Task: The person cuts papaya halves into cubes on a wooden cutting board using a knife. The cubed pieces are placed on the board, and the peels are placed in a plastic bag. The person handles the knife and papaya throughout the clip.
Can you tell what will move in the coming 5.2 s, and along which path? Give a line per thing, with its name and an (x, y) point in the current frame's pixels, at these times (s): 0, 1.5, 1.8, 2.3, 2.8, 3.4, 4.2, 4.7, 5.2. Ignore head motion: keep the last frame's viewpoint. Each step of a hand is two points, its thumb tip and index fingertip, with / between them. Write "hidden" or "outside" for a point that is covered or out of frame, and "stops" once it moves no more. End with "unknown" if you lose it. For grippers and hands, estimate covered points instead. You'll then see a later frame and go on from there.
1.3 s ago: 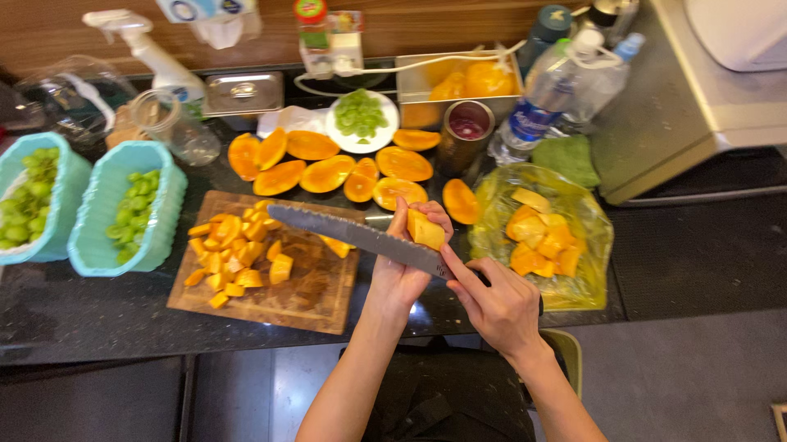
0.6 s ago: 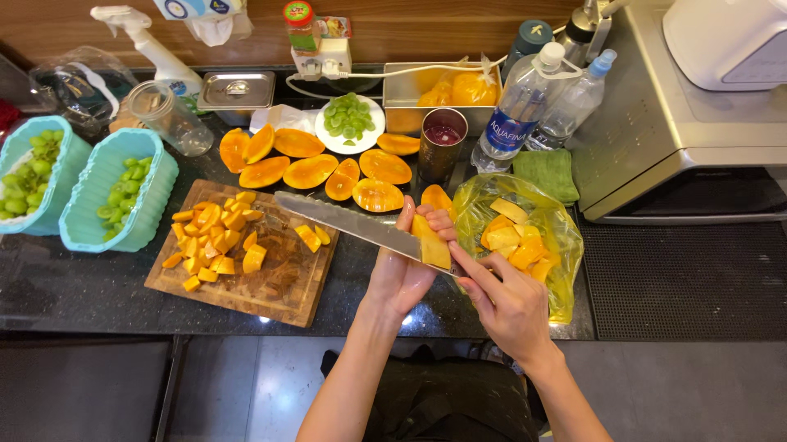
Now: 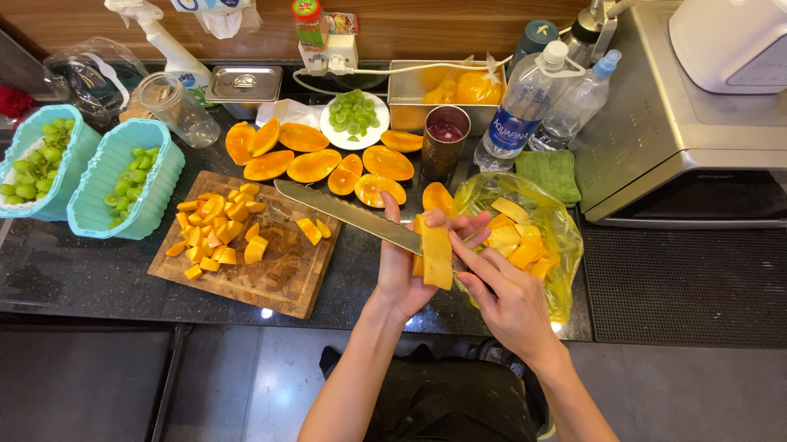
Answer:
serrated knife with black handle: (381, 228) (316, 242) (313, 250) (317, 256) (310, 257) (438, 220) (447, 192) (402, 220) (407, 220)
papaya slice: (424, 246) (283, 230) (284, 225) (283, 227) (285, 223) hidden hidden hidden hidden
papaya slice: (309, 231) (309, 231) (309, 231) (309, 231) (309, 231) (309, 231) (349, 216) (432, 216) (435, 224)
strip of papaya peel: (437, 257) (326, 268) (324, 275) (328, 279) (319, 276) (439, 248) hidden hidden hidden
left hand: (374, 195)/(436, 228) (292, 239)/(277, 223) (283, 240)/(279, 225) (279, 241)/(276, 229) (274, 241)/(273, 230) (295, 234)/(292, 214) (367, 223)/(348, 204) (400, 192)/(418, 200) (400, 198)/(422, 207)
right hand: (459, 277)/(453, 235) (342, 272)/(343, 272) (339, 276)/(341, 276) (340, 283)/(344, 283) (333, 280)/(338, 282) (454, 262)/(445, 276) (468, 239)/(455, 228) (454, 259)/(452, 220) (458, 263)/(457, 227)

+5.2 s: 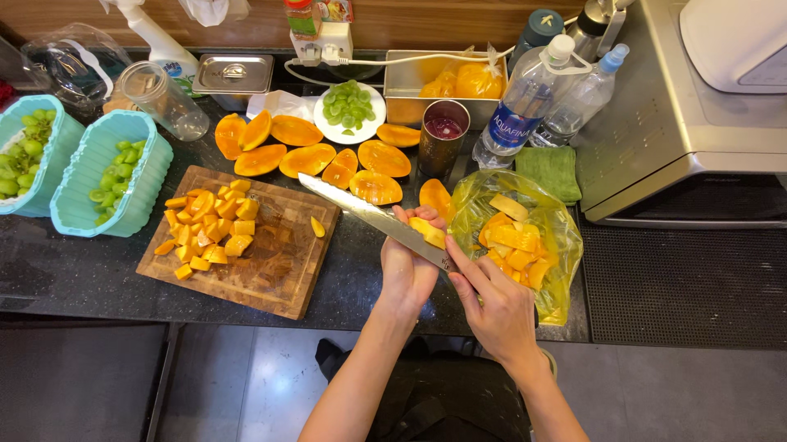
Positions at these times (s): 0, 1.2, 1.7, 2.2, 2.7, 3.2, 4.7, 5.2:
serrated knife with black handle: (397, 231) (374, 246) (343, 244) (255, 224) (269, 235) (299, 261) (497, 225) (572, 248)
papaya slice: (427, 232) (422, 253) (386, 264) (282, 249) (269, 254) (273, 229) hidden hidden
strip of papaya peel: hidden hidden (401, 268) (303, 247) (292, 267) (307, 284) (506, 228) hidden
left hand: (391, 206)/(413, 215) (366, 205)/(419, 234) (322, 208)/(398, 243) (248, 220)/(289, 215) (276, 259)/(277, 244) (271, 242)/(265, 229) (325, 236)/(315, 206) (452, 205)/(445, 177)
right hand: (449, 275)/(448, 238) (452, 290)/(444, 248) (423, 281)/(415, 239) (334, 255)/(319, 224) (306, 272)/(306, 251) (319, 291)/(322, 287) (510, 257)/(517, 244) (584, 272)/(582, 257)

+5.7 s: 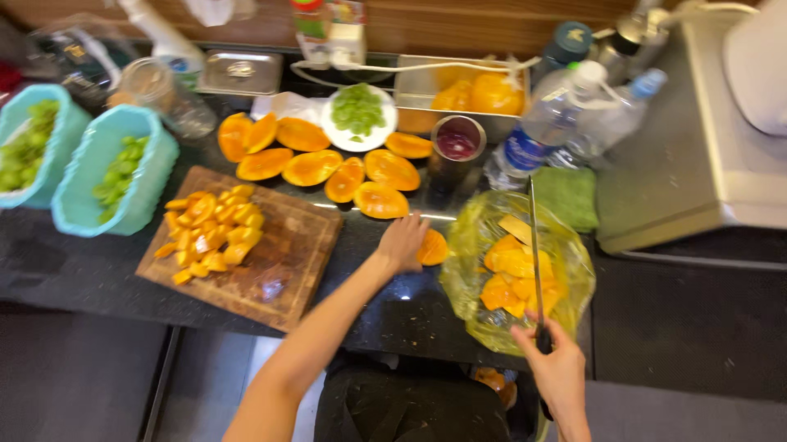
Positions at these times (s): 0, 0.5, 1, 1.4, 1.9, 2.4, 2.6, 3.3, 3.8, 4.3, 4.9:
serrated knife with black handle: (537, 280) (341, 264) (340, 267) (336, 263) (337, 263) (325, 274) (326, 275) (343, 294) (312, 283) (315, 286) (331, 301)
papaya half: (429, 247) (308, 243) (314, 244) (315, 244) (308, 244) (309, 246) (309, 246) (304, 249) stops
left hand: (418, 268)/(425, 220) (308, 263)/(283, 226) (300, 264)/(286, 225) (300, 265)/(286, 227) (300, 265)/(279, 225) (294, 269)/(281, 228) (295, 269)/(281, 228) (298, 269)/(274, 231) (291, 267)/(269, 235) stops
right hand: (521, 329)/(535, 308) (356, 287)/(367, 302) (352, 286)/(362, 307) (348, 286)/(362, 307) (347, 283)/(360, 300) (340, 301)/(356, 318) (340, 302)/(357, 320) (356, 321)/(371, 336) (324, 307)/(342, 323) (328, 311)/(347, 329) (347, 332)/(363, 348)

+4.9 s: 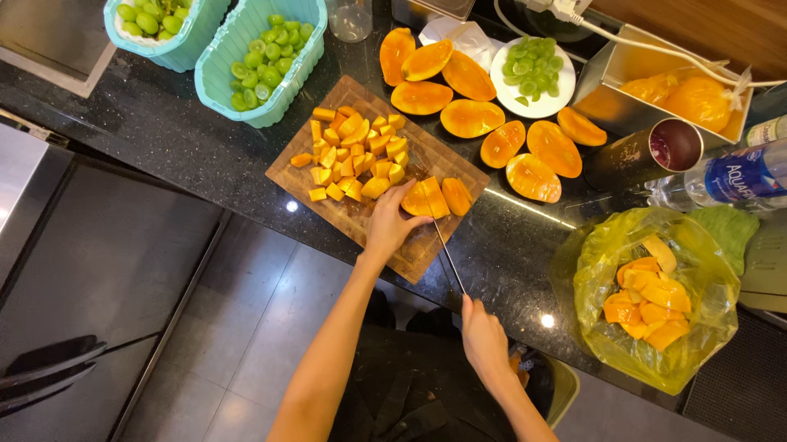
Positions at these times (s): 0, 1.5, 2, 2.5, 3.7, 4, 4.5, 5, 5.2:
serrated knife with black handle: (451, 262) (455, 249) (377, 260) (250, 188) (240, 176) (252, 178) (319, 124) (661, 275) outside
papaya end piece: hidden (379, 201) (337, 207) (312, 193) (282, 194) (289, 198) hidden hidden hidden
left hand: (430, 220)/(412, 180) (385, 206)/(383, 186) (313, 176)/(340, 169) (242, 191)/(319, 174) (206, 204)/(291, 166) (229, 203)/(296, 176) (282, 154)/(287, 138) (558, 238)/(585, 253) (635, 234)/(613, 226)
right hand: (467, 300)/(472, 318) (475, 294)/(471, 312) (396, 261)/(383, 227) (330, 249)/(322, 209) (302, 230)/(297, 193) (308, 227)/(298, 195) (339, 176)/(358, 139) (676, 327)/(692, 312) (753, 385)/(766, 370)

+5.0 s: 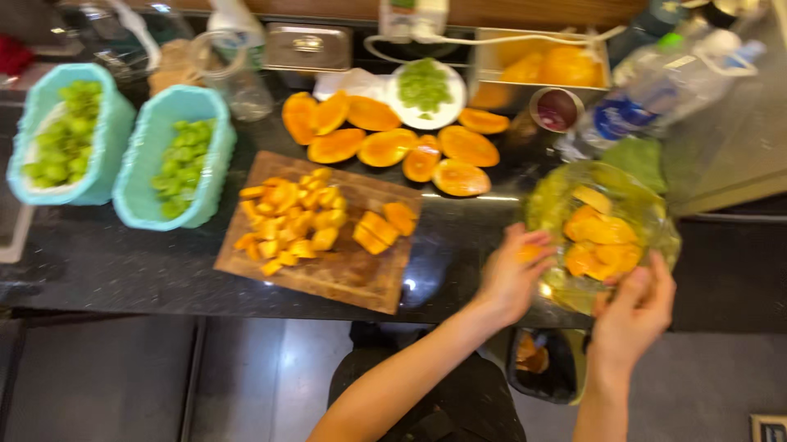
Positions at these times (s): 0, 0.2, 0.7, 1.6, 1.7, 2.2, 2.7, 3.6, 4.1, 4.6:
serrated knife with black handle: (603, 229) (766, 244) (543, 208) (435, 249) (433, 247) (417, 225) (394, 218) (381, 204) (390, 200) (434, 247)
papaya slice: (369, 239) (369, 239) (380, 241) (465, 225) (463, 225) (473, 230) (448, 237) (427, 249) (422, 243) (368, 250)
strip of papaya peel: hidden hidden hidden hidden hidden hidden hidden (445, 247) (444, 241) (443, 266)
left hand: (514, 227)/(542, 232) (575, 202)/(558, 201) (404, 247)/(366, 227) (439, 192)/(453, 206) (437, 192)/(450, 205) (407, 182)/(457, 212) (377, 190)/(457, 214) (376, 208)/(436, 216) (413, 234)/(424, 212) (379, 253)/(360, 231)
right hand: (634, 269)/(643, 251) (717, 296)/(723, 279) (544, 239)/(547, 215) (505, 275)/(491, 239) (503, 271)/(491, 237) (503, 264)/(495, 225) (486, 259)/(471, 224) (461, 257)/(446, 226) (463, 250)/(453, 222) (458, 275)/(447, 269)

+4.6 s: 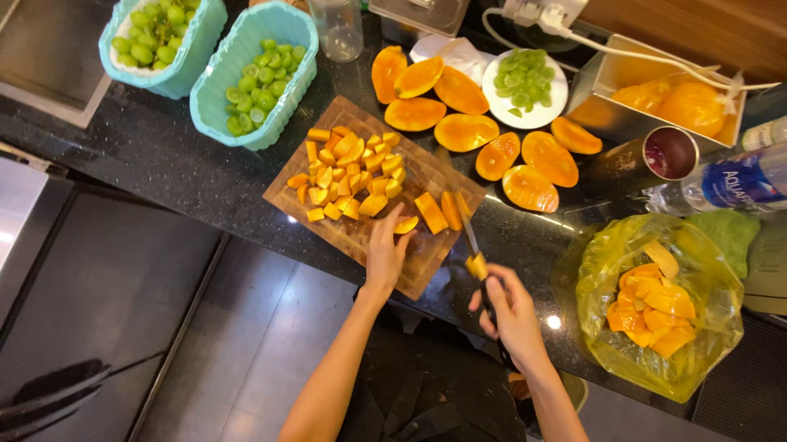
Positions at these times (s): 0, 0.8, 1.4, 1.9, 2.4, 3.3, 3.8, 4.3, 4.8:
serrated knife with black handle: (473, 243) (433, 269) (631, 301) (682, 300) (728, 289) (409, 257) (410, 240) (404, 232) (418, 212)
papaya slice: (430, 212) (430, 212) (430, 212) (441, 220) (398, 200) (443, 227) (456, 246) (445, 259) (437, 266)
strip of papaya peel: (477, 265) (447, 302) (619, 287) hidden hidden hidden hidden hidden hidden
left hand: (414, 230)/(402, 203) (398, 233)/(399, 221) (445, 233)/(420, 185) (460, 235)/(435, 198) (425, 216)/(390, 179) (416, 202)/(438, 209) (428, 200)/(444, 218) (386, 199)/(459, 238) (401, 210)/(486, 219)
right hand: (491, 280)/(480, 269) (464, 313)/(458, 307) (634, 312)/(600, 323) (695, 312)/(646, 308) (700, 326)/(680, 322) (478, 296)/(471, 260) (488, 291)/(485, 250) (480, 286)/(477, 244) (481, 273)/(478, 237)

